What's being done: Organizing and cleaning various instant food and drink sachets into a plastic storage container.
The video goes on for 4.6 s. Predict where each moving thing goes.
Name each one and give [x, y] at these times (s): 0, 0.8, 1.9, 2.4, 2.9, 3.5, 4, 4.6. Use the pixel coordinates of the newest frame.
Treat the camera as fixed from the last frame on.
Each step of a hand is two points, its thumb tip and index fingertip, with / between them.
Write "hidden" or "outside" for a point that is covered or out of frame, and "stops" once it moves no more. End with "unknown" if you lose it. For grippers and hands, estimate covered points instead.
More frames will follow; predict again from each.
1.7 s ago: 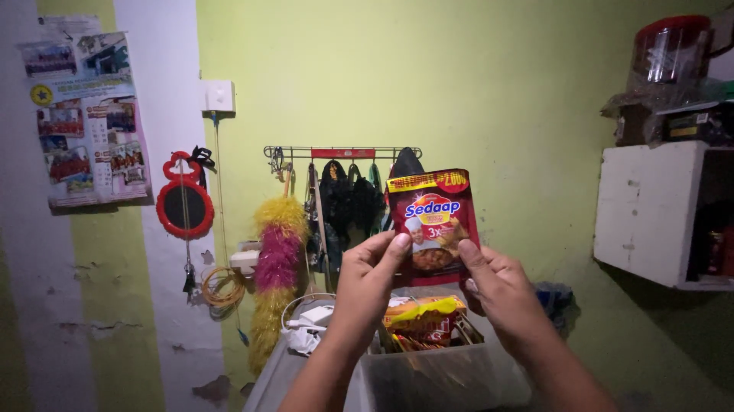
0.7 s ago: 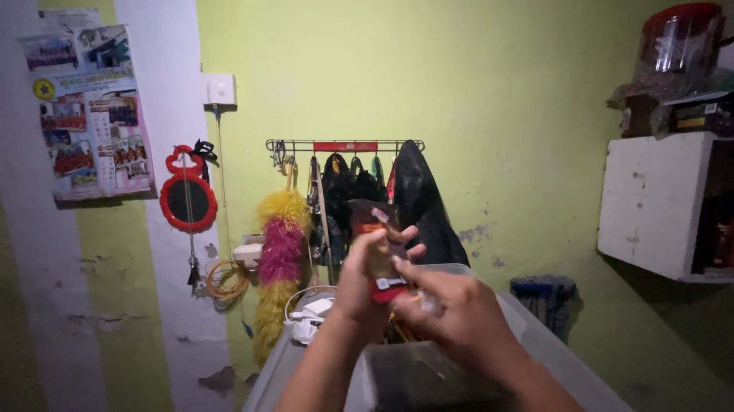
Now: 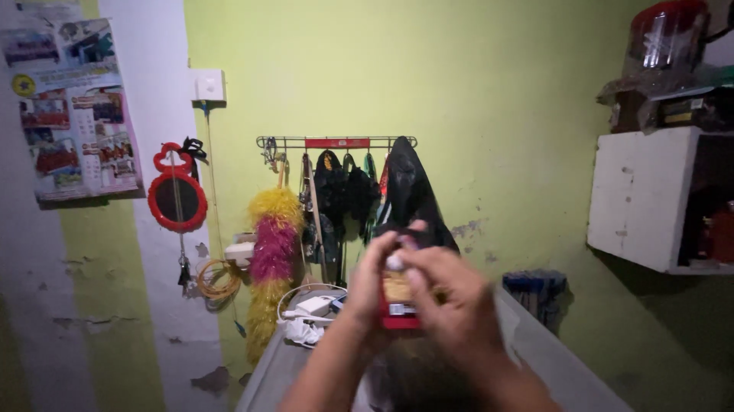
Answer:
red Sedaap sauce pouch: [400, 284] [410, 303] [355, 232] [379, 250] [380, 246] [411, 262] [422, 255] [429, 241]
small white tissue wad: [395, 262] [403, 244] [371, 277] [398, 250] [392, 254] [409, 247] [428, 234] [495, 256]
left hand: [394, 237]/[426, 237] [390, 233]/[429, 229] [359, 232]/[391, 238] [373, 233]/[413, 241] [364, 228]/[402, 230] [399, 245]/[428, 254] [430, 281]/[443, 257] [422, 289]/[439, 219]
right hand: [418, 268]/[413, 254] [414, 263]/[410, 245] [402, 297]/[386, 275] [419, 274]/[408, 254] [413, 281]/[401, 257] [422, 269]/[421, 254] [442, 254]/[437, 227] [505, 241]/[483, 245]

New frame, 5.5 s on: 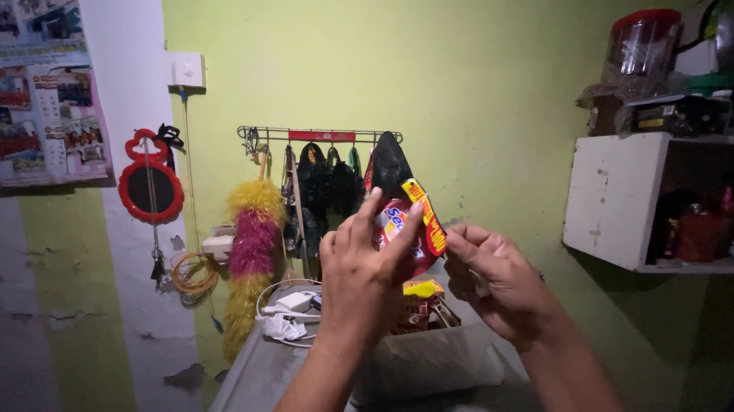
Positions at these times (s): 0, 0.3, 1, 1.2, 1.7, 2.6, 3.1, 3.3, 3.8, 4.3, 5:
red Sedaap sauce pouch: [407, 231] [401, 223] [417, 234] [402, 227] [402, 229] [370, 238] [363, 238] [398, 275] [355, 238] [403, 268] [424, 298]
small white tissue wad: [477, 282] [479, 278] [481, 290] hidden hidden [370, 262] [374, 256] [404, 241] [382, 255] [412, 251] [416, 242]
left hand: [407, 258]/[419, 205] [393, 251]/[409, 199] [434, 284]/[436, 213] [394, 258]/[409, 202] [388, 258]/[409, 206] [338, 207]/[393, 231] [329, 198]/[389, 222] [376, 217]/[425, 245] [310, 206]/[380, 205] [374, 219]/[429, 239] [420, 239]/[457, 251]
right hand: [454, 236]/[449, 248] [458, 233]/[452, 245] [463, 246]/[438, 249] [456, 239]/[445, 248] [445, 246]/[440, 255] [382, 301]/[368, 275] [384, 299]/[370, 270] [416, 260]/[407, 226] [403, 283]/[386, 253] [430, 264]/[425, 239] [434, 253]/[429, 228]

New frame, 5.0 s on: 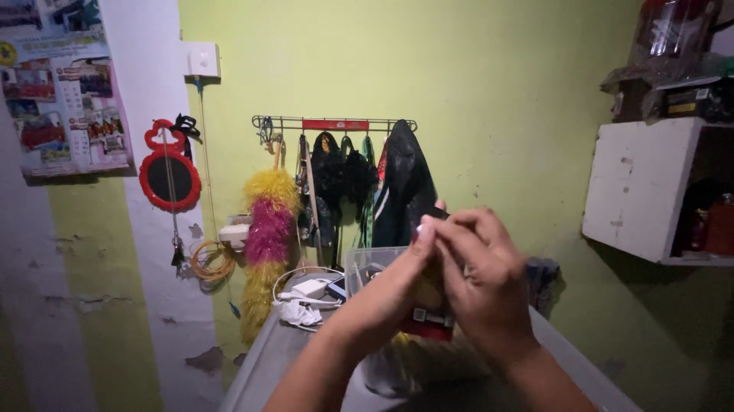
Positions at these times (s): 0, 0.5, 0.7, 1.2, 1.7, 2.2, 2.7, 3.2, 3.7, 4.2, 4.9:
red Sedaap sauce pouch: [430, 286] [375, 236] [383, 224] [370, 229] [374, 251] [407, 288] [407, 295] [363, 259] [384, 257] [350, 251] [374, 253]
small white tissue wad: [421, 229] [380, 255] [396, 240] [388, 252] [379, 264] [400, 246] [395, 262] [356, 301] [373, 282] [372, 277] [405, 248]
left hand: [426, 226]/[465, 239] [342, 201]/[408, 218] [320, 198]/[398, 214] [363, 209]/[388, 184] [308, 204]/[368, 177] [354, 210]/[430, 203] [369, 214]/[443, 215] [302, 206]/[369, 195] [340, 203]/[395, 206] [277, 206]/[341, 187] [323, 202]/[374, 175]
right hand: [440, 240]/[435, 214] [385, 289]/[384, 250] [419, 267]/[401, 241] [423, 250]/[409, 241] [398, 296]/[383, 263] [406, 272]/[401, 245] [412, 274]/[406, 223] [375, 320]/[354, 281] [390, 296]/[375, 257] [388, 298]/[375, 267] [419, 266]/[411, 244]

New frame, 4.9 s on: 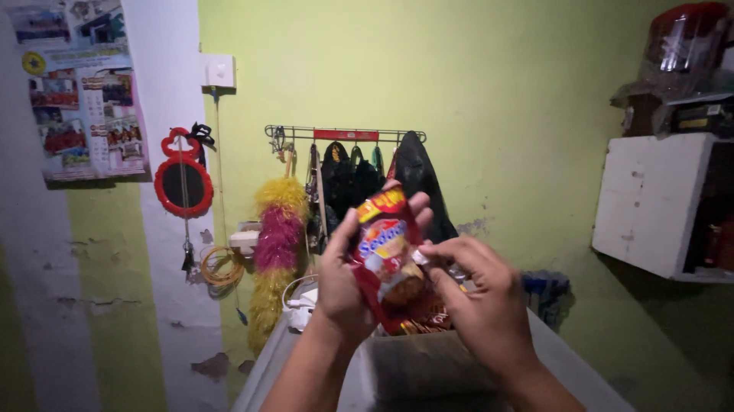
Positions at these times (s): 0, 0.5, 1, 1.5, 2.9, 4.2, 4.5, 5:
red Sedaap sauce pouch: [391, 259] [415, 276] [434, 285] [422, 286] [405, 237] [416, 283] [425, 282] [428, 284]
small white tissue wad: [421, 254] [435, 246] [451, 236] [431, 244] hidden [417, 246] [424, 261] [429, 267]
left hand: [344, 209]/[393, 184] [377, 219]/[424, 199] [407, 230]/[456, 230] [397, 226]/[445, 216] [340, 206]/[371, 204] [368, 226]/[437, 239] [382, 230]/[450, 245] [387, 227]/[445, 242]
right hand: [434, 272]/[427, 251] [443, 268]/[433, 247] [462, 252]/[456, 231] [438, 264]/[435, 244] [445, 251]/[432, 241] [440, 270]/[430, 244] [428, 287]/[428, 278] [441, 287]/[431, 268]

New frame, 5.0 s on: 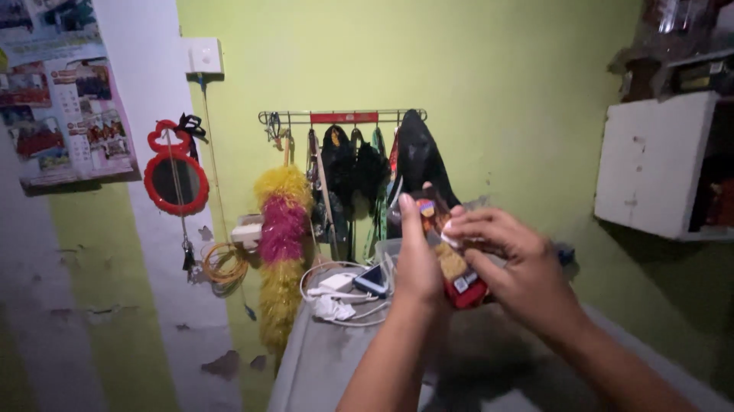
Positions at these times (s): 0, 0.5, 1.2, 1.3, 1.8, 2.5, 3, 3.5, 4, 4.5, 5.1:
red Sedaap sauce pouch: [447, 252] [453, 251] [466, 245] [475, 242] [480, 244] [497, 250] [470, 220] [496, 240] [481, 237] [368, 208] [377, 215]
small white tissue wad: [451, 233] [458, 232] [481, 214] [479, 210] [467, 186] [495, 179] [484, 199] [512, 162] [486, 180] hidden hidden
left hand: [403, 200]/[460, 210] [399, 197]/[457, 202] [410, 195]/[463, 186] [420, 194]/[461, 175] [440, 178]/[476, 158] [459, 169]/[487, 145] [427, 157]/[475, 153] [463, 160]/[504, 164] [458, 158]/[484, 157] [372, 199]/[325, 150] [375, 235]/[355, 171]
right hand: [464, 252]/[453, 234] [469, 246]/[456, 237] [489, 241]/[476, 219] [497, 233]/[484, 211] [492, 202]/[479, 183] [522, 218]/[511, 178] [502, 227]/[495, 198] [520, 190]/[513, 159] [506, 197]/[496, 171] [525, 187]/[502, 185] [399, 289]/[401, 280]

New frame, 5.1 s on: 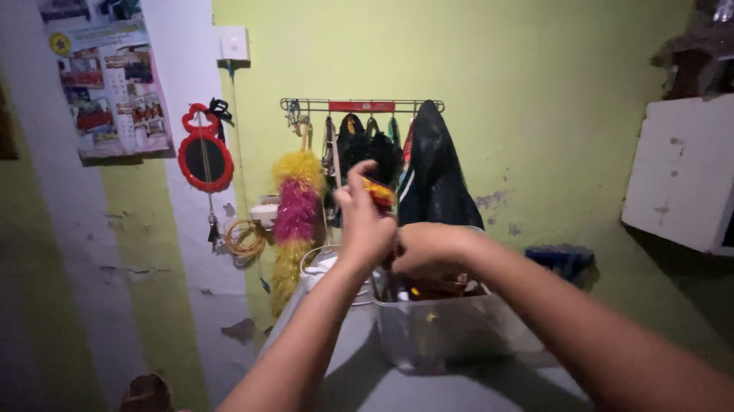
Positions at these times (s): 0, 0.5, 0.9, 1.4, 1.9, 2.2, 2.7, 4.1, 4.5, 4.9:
red Sedaap sauce pouch: [380, 200] [393, 206] [417, 220] [414, 228] [402, 224] [400, 219] [398, 224] [316, 362] [314, 354] [314, 354]
orange Teh Poci tea box: hidden hidden hidden hidden [431, 268] [428, 272] [442, 265] [366, 344] stops
clear plastic storage container: [442, 311] [442, 311] [459, 314] [453, 314] [458, 317] [459, 316] [448, 310] stops
left hand: [377, 219]/[362, 157] [404, 217]/[387, 176] [415, 233]/[413, 193] [411, 236]/[404, 203] [410, 247]/[388, 204] [402, 241]/[387, 200] [409, 238]/[390, 201] [328, 299]/[316, 274] [324, 303]/[314, 278] [329, 309]/[335, 279]
right hand: [395, 271]/[400, 264] [413, 288]/[422, 284] [426, 288]/[432, 291] [431, 290]/[432, 296] [434, 259]/[434, 252] [444, 286]/[432, 260] [471, 276]/[460, 256] [455, 270]/[456, 253] [461, 228]/[458, 219] [464, 272]/[459, 260]

